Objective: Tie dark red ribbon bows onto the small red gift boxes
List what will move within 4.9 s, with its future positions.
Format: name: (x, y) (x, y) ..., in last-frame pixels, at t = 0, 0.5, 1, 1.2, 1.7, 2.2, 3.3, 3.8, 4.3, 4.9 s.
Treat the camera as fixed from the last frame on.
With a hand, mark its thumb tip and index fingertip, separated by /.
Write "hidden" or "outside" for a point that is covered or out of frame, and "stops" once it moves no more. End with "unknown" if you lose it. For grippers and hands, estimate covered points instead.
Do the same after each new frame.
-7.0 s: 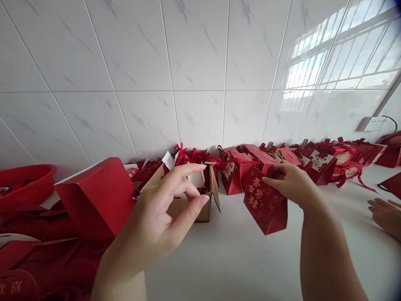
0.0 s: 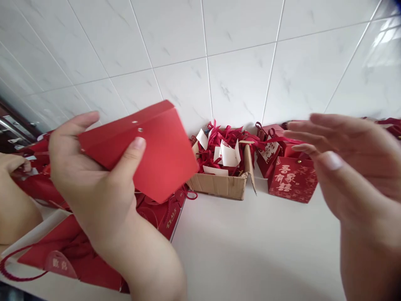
plain red gift box: (147, 152) (243, 174) (256, 171) (258, 171) (252, 175) (295, 158) (265, 187) (266, 178) (280, 163) (264, 161)
white wedding card with cartoon couple: hidden hidden hidden hidden hidden hidden (251, 139) (258, 159) (270, 149) (259, 148)
left hand: (144, 140)/(100, 117) (250, 147)/(200, 98) (248, 146)/(235, 130) (249, 144)/(238, 137) (241, 139)/(236, 150) (211, 155)/(212, 151) (238, 152)/(242, 152) (240, 139)/(235, 132) (255, 143)/(254, 133) (257, 143)/(248, 143)
right hand: (329, 158)/(326, 116) (272, 152)/(282, 123) (285, 149)/(296, 121) (286, 148)/(299, 123) (276, 143)/(269, 143) (333, 121)/(322, 133) (271, 145)/(266, 149) (282, 139)/(277, 143) (312, 137)/(304, 135) (286, 137)/(285, 130)

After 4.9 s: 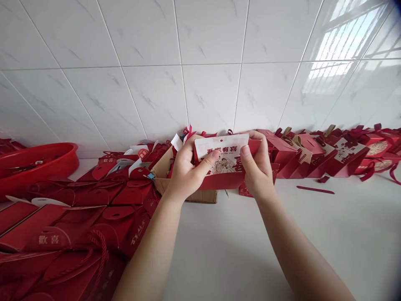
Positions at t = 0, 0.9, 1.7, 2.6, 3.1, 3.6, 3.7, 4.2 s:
plain red gift box: (227, 166) (224, 165) (224, 165) (245, 151) (278, 133) (279, 133) (280, 133) (278, 136)
white wedding card with cartoon couple: (222, 154) (224, 155) (226, 155) (254, 141) (293, 125) stops
left hand: (220, 149)/(214, 150) (223, 151)/(211, 139) (224, 151)/(213, 143) (179, 135)/(172, 129) (186, 164)/(183, 161) (187, 161)/(188, 161) (186, 156)/(188, 156) (188, 150)/(181, 131)
right hand: (242, 145)/(242, 138) (235, 151)/(240, 137) (234, 151)/(239, 136) (252, 145)/(258, 135) (290, 131)/(298, 125) stops

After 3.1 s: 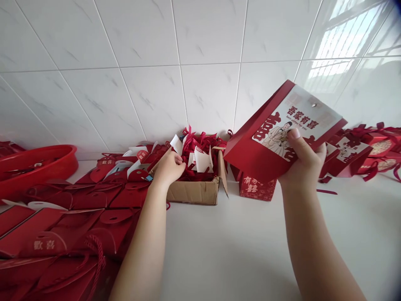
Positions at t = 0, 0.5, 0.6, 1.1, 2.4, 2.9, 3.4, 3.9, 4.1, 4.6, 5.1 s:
plain red gift box: (279, 134) (279, 134) (281, 134) (279, 137) (277, 139) (271, 143) (235, 174) (241, 172) (248, 189) (222, 206) (220, 211)
white wedding card with cartoon couple: (294, 125) (295, 124) (297, 124) (295, 126) (290, 127) (279, 131) (227, 162) (238, 155) (245, 184) (220, 205) (218, 209)
dark red strap with brass stud: hidden hidden hidden (180, 147) (182, 148) (180, 145) (194, 146) (194, 144) (191, 144) (198, 147) (200, 147)
crimson satin ribbon bow: hidden hidden hidden hidden hidden hidden (191, 164) (191, 159) (195, 162) (198, 167) (201, 170)
left hand: (186, 165)/(182, 162) (186, 162)/(188, 163) (185, 158)/(187, 157) (186, 152)/(180, 133) (187, 148)/(182, 137) (183, 146)/(177, 132) (192, 146)/(189, 129) (202, 149)/(193, 128) (195, 148)/(193, 132) (206, 154)/(207, 133) (204, 151)/(201, 126)
right hand: (291, 131)/(299, 126) (291, 133)/(298, 131) (292, 133)/(299, 131) (290, 134)/(299, 128) (288, 133)/(293, 127) (276, 135)/(284, 125) (229, 165)/(233, 150) (241, 159)/(244, 144) (249, 185)/(244, 161) (233, 210)/(230, 195) (232, 214)/(231, 196)

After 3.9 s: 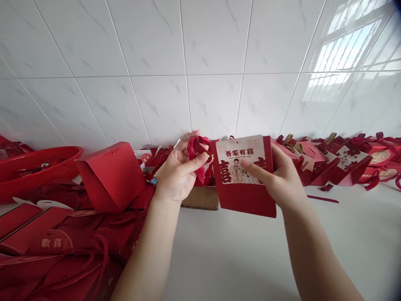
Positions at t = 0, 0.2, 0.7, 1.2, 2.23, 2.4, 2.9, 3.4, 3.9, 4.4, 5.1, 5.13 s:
plain red gift box: (244, 176) (251, 192) (226, 208) (225, 212) (250, 185) (249, 186) (247, 188) (244, 186) (232, 199) (226, 220) stops
white wedding card with cartoon couple: (241, 161) (248, 187) (224, 207) (223, 210) (245, 174) (243, 176) (242, 178) (240, 177) (225, 185) (229, 211) stops
dark red strap with brass stud: (200, 149) (198, 149) (205, 152) (206, 152) (210, 160) (211, 162) (207, 160) (204, 157) (177, 148) (190, 154) (198, 159) (198, 159)
crimson satin ribbon bow: (197, 163) (200, 166) (204, 171) (206, 173) (202, 168) (205, 169) (201, 166) (202, 164) (166, 161) (183, 168) (187, 169) (187, 169)
left hand: (208, 153)/(200, 134) (201, 153)/(200, 138) (211, 159)/(212, 139) (209, 156)/(207, 132) (226, 176)/(213, 151) (227, 178)/(216, 153) (226, 178)/(209, 146) (224, 174)/(208, 142) (196, 162)/(167, 127) (202, 165)/(183, 133) (209, 170)/(193, 137) (210, 170)/(193, 137)
right hand: (244, 164)/(247, 150) (252, 189)/(247, 166) (236, 212)/(234, 197) (236, 215)/(235, 198) (246, 180)/(257, 178) (245, 183)/(253, 176) (246, 183)/(254, 180) (242, 181)/(249, 174) (231, 184)/(230, 167) (233, 217)/(235, 196) (235, 214)/(233, 199) (235, 214)/(233, 199)

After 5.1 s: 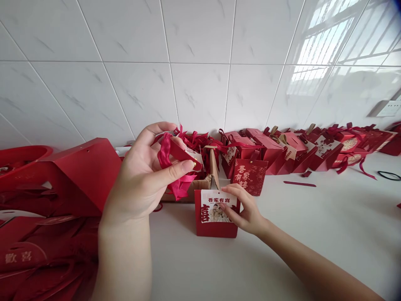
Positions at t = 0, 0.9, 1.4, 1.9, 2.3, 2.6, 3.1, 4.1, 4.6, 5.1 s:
plain red gift box: (216, 213) (216, 214) (216, 214) (216, 215) (216, 215) (220, 206) (225, 197) (225, 206) (223, 211) (222, 205)
white wedding card with cartoon couple: (218, 206) (217, 206) (217, 207) (217, 207) (218, 207) (221, 192) (220, 185) (217, 195) (214, 202) (218, 193)
dark red strap with brass stud: (182, 154) (183, 155) (184, 155) (187, 156) (188, 155) (182, 154) (190, 164) (201, 162) (203, 162) (208, 158)
crimson satin ribbon bow: (170, 165) (171, 165) (172, 166) (175, 166) (175, 164) (171, 164) (184, 171) (183, 162) (187, 202) (172, 201)
left hand: (195, 165)/(175, 130) (197, 164)/(177, 132) (196, 164)/(177, 132) (199, 164)/(179, 132) (200, 164)/(181, 133) (196, 163)/(176, 131) (207, 181)/(195, 148) (213, 177)/(192, 135) (206, 168)/(199, 141) (157, 142)/(140, 129)
right hand: (224, 206)/(222, 191) (223, 205)/(220, 190) (223, 205)/(220, 192) (221, 206)/(223, 194) (221, 206)/(222, 196) (223, 187)/(227, 170) (222, 181)/(228, 148) (226, 189)/(213, 184) (223, 195)/(213, 191) (230, 189)/(224, 186)

